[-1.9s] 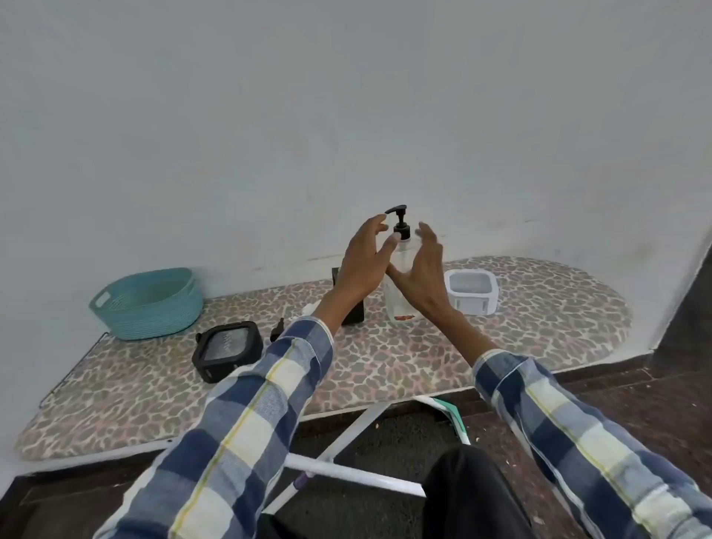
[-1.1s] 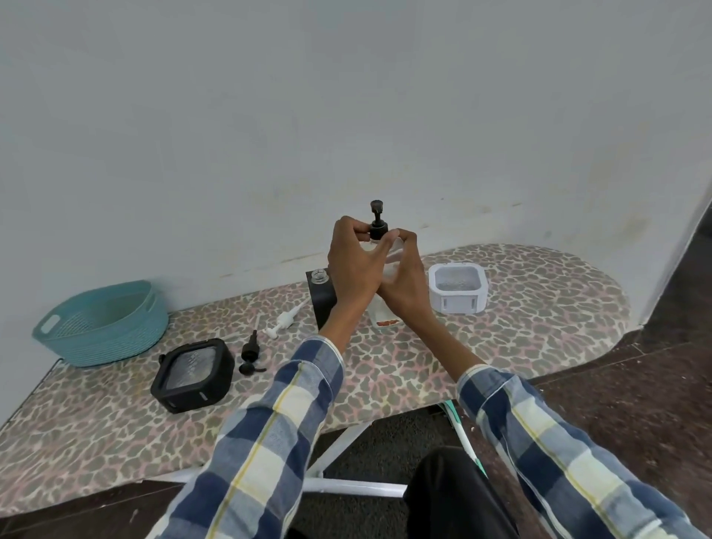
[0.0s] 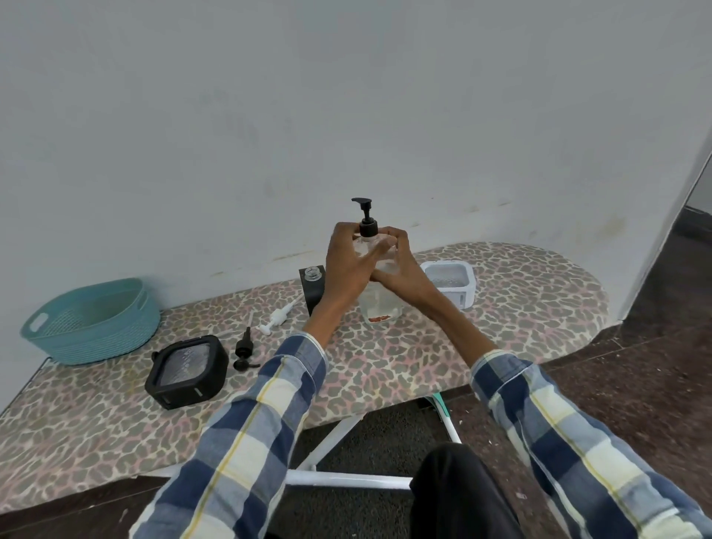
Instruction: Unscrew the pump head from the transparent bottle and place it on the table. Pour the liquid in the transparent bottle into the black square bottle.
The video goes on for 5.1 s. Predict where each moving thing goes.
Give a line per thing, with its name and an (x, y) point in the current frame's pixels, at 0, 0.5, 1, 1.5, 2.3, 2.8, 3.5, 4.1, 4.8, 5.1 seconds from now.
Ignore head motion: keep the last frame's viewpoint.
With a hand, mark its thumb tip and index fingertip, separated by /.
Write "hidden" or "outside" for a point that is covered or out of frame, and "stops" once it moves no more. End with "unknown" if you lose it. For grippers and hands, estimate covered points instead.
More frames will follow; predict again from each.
transparent bottle: (377, 281) (379, 281) (383, 282) (388, 280) (378, 282) (382, 282) (376, 279) (372, 271) (373, 271) (351, 273)
black pump head with long white tube: (368, 224) (373, 221) (384, 224) (423, 175) (506, 183) (407, 244) (404, 255) (401, 264) stops
black square bottle: (313, 290) (313, 290) (313, 290) (313, 290) (313, 290) (313, 290) (313, 290) (313, 290) (299, 309) (298, 314)
left hand: (393, 239)/(370, 227) (400, 255)/(372, 232) (405, 263)/(376, 241) (415, 259)/(380, 244) (402, 262)/(369, 252) (403, 267)/(373, 254) (394, 257)/(371, 245) (338, 291)/(296, 281) (295, 306)/(277, 288) (289, 304)/(272, 281)
right hand: (363, 270)/(379, 235) (364, 228)/(382, 222) (371, 235)/(382, 224) (406, 184)/(414, 177) (494, 176)/(491, 184) (401, 246)/(413, 256) (384, 281)/(391, 258) (349, 301)/(396, 261) (349, 308)/(393, 266) (348, 315)/(371, 263)

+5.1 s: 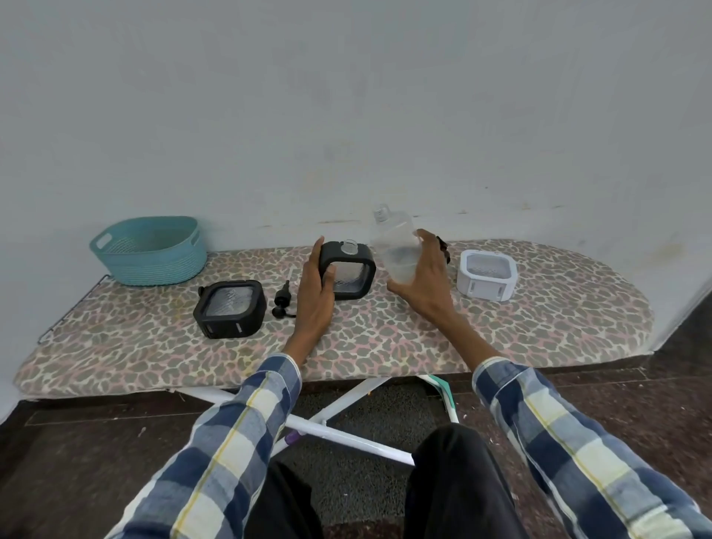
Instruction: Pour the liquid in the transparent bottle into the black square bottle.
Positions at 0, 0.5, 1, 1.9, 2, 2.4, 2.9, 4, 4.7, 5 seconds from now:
right hand: (387, 284)/(418, 239) (409, 288)/(405, 232) (419, 288)/(410, 232) (431, 283)/(414, 228) (431, 282)/(413, 228) (434, 279)/(413, 225) (440, 275)/(413, 223) (440, 271)/(411, 220) stops

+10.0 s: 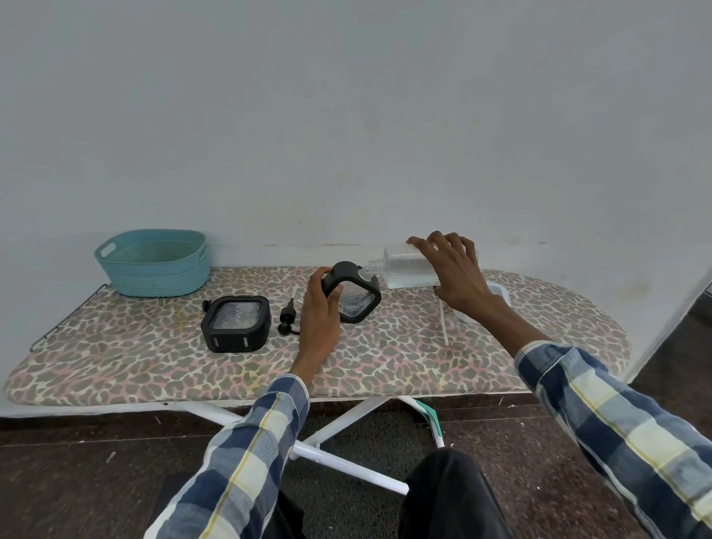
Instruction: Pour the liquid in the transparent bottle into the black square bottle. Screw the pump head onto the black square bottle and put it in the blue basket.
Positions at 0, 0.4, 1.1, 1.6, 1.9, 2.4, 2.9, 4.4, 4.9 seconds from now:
black pump head with short tube: (288, 317) (288, 317) (288, 317) (288, 317) (288, 317) (288, 317) hidden (304, 260) (343, 251)
left hand: (339, 283)/(331, 269) (339, 283)/(328, 268) (327, 283)/(316, 278) (326, 291)/(325, 285) (326, 292)/(326, 286) (325, 294)/(325, 288) (307, 301)/(289, 294) (290, 267)/(308, 256) (337, 255)/(356, 236)
right hand: (448, 292)/(416, 246) (448, 291)/(416, 246) (409, 302)/(414, 250) (389, 288)/(431, 254) (388, 292)/(432, 265) (340, 296)/(373, 269) (340, 309)/(365, 288) stops

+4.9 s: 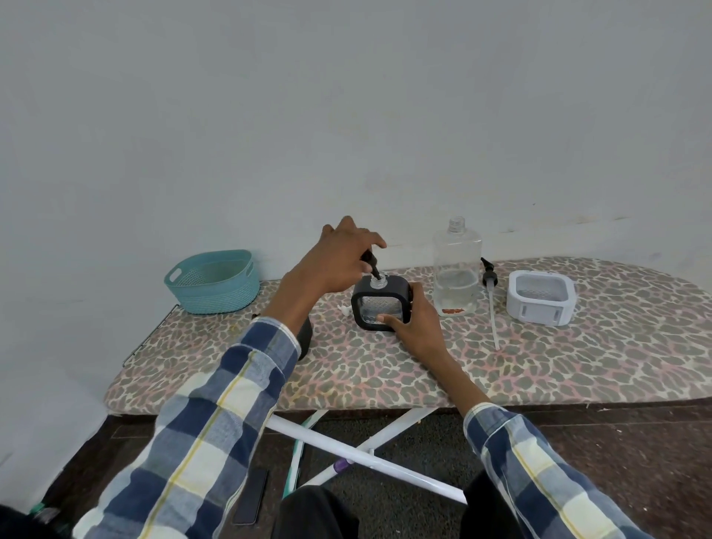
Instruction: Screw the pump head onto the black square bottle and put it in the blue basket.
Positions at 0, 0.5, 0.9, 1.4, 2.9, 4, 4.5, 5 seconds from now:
black pump head with short tube: (368, 259) (374, 269) stops
left hand: (365, 263)/(383, 241) (382, 276)/(381, 266) (390, 271)/(376, 266) (373, 274)/(381, 269) (374, 274)/(382, 271) (387, 273)/(373, 269) stops

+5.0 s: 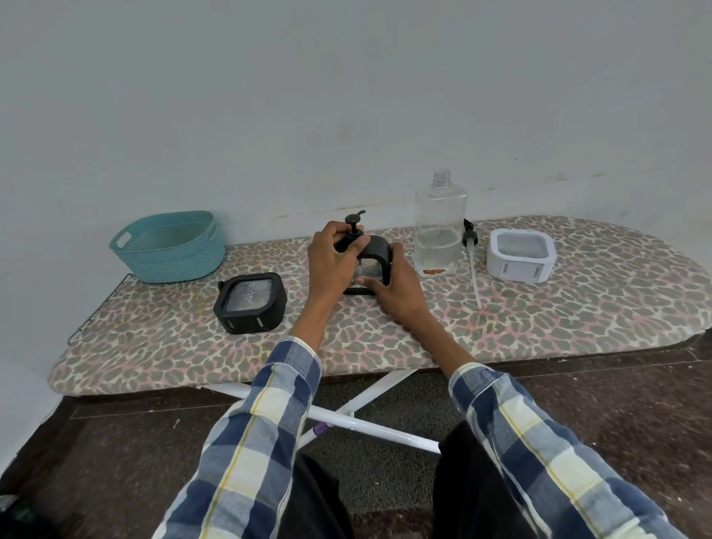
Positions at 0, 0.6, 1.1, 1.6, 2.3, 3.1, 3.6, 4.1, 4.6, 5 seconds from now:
black square bottle: (368, 266) (360, 265) (356, 265) (355, 264) (353, 263) (268, 238) (183, 253) (146, 215) (143, 227) (143, 241)
black pump head with short tube: (354, 227) (354, 229) (353, 228) (354, 228) (357, 235) (263, 191) (173, 204) (140, 168) (132, 191) (132, 218)
left hand: (365, 235)/(354, 230) (360, 260)/(348, 236) (364, 258)/(342, 240) (353, 261)/(343, 243) (365, 259)/(346, 247) (301, 265)/(237, 212) (207, 275)/(171, 219) (134, 257)/(91, 244) (139, 260)/(110, 248) (160, 272)/(112, 249)
right hand: (361, 277)/(380, 256) (363, 234)/(360, 218) (352, 243)/(350, 230) (351, 244)/(351, 230) (356, 234)/(351, 217) (264, 230)/(290, 215) (171, 258)/(171, 215) (117, 212)/(163, 180) (119, 234)/(157, 197) (134, 252)/(150, 225)

